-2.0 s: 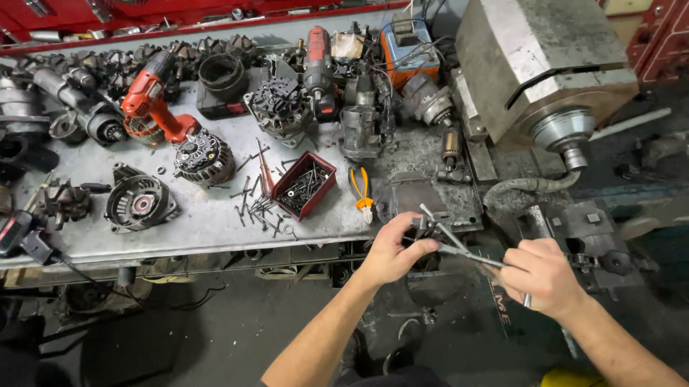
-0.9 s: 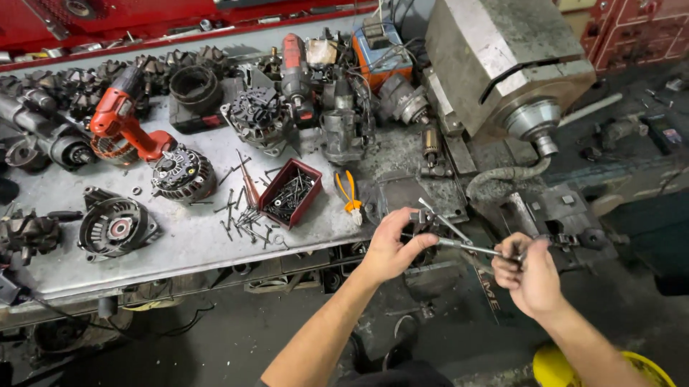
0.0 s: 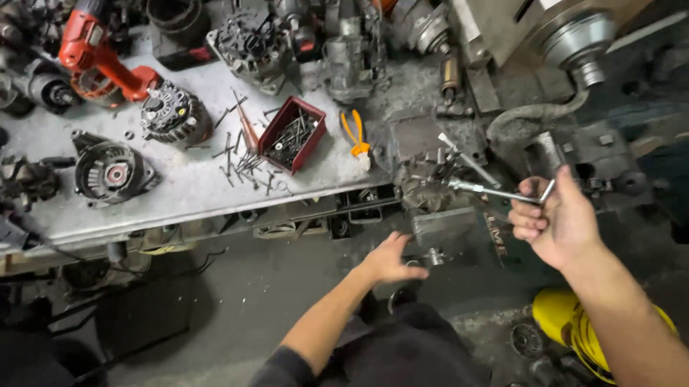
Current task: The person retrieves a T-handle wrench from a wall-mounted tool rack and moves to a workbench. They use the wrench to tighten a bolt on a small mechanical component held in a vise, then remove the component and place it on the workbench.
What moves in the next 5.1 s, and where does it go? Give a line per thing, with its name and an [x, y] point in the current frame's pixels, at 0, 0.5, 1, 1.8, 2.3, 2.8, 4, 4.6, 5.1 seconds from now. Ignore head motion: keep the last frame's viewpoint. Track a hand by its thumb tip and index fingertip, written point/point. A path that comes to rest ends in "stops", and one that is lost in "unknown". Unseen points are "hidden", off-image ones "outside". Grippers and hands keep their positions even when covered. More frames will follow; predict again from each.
L-shaped steel socket wrench: [504, 193] [506, 191] [524, 190] [492, 185] [500, 186] [504, 180] [431, 135] hidden hidden
slim steel T-handle wrench: [469, 161] [469, 161] [469, 161] [469, 161] [469, 161] [469, 161] [469, 161] [455, 160] [442, 169]
steel vise handle bar: [418, 258] [414, 252] [389, 255] stops
left hand: [423, 270]/[411, 241] [417, 271]/[403, 264] [362, 190]/[356, 183] [407, 175]/[419, 165] [409, 174]/[420, 169] [412, 172]/[424, 166] [351, 224]/[348, 201] [417, 196]/[418, 142] [440, 208]/[436, 137]
right hand: [563, 166]/[529, 194] [570, 165]/[531, 192] [548, 191]/[533, 184] [512, 201]/[499, 189] [507, 194]/[507, 186] [550, 162]/[520, 187] [452, 158]/[452, 152] [477, 182]/[494, 179] [439, 183]/[454, 202]

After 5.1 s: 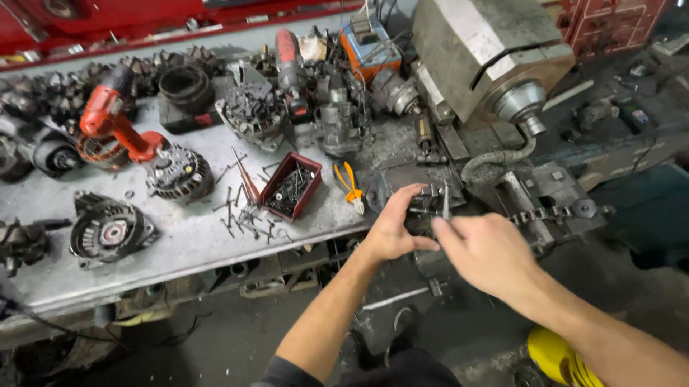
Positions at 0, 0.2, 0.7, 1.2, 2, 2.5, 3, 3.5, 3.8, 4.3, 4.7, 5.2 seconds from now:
slim steel T-handle wrench: [446, 206] [448, 198] [453, 179] [453, 182] [452, 187] [452, 208] [430, 183] [465, 184] [446, 209] [425, 179] [441, 186] [451, 199]
left hand: [436, 250]/[424, 187] [430, 249]/[424, 193] [428, 251]/[416, 189] [430, 252]/[420, 193] [433, 248]/[420, 192] [436, 230]/[417, 194] [429, 226]/[414, 195] [404, 224]/[415, 193] [425, 251]/[420, 191] [423, 249]/[413, 194] [424, 250]/[416, 194] [430, 248]/[419, 192]
right hand: [438, 223]/[452, 239] [402, 214]/[425, 215] [465, 162]/[487, 163] [395, 191]/[420, 184] [462, 194]/[492, 203] [450, 223]/[465, 198] [418, 165]/[443, 165] [477, 188]/[490, 189] [442, 248]/[460, 235] [479, 128]/[451, 114] [460, 183]/[439, 175] [478, 246]/[450, 225]

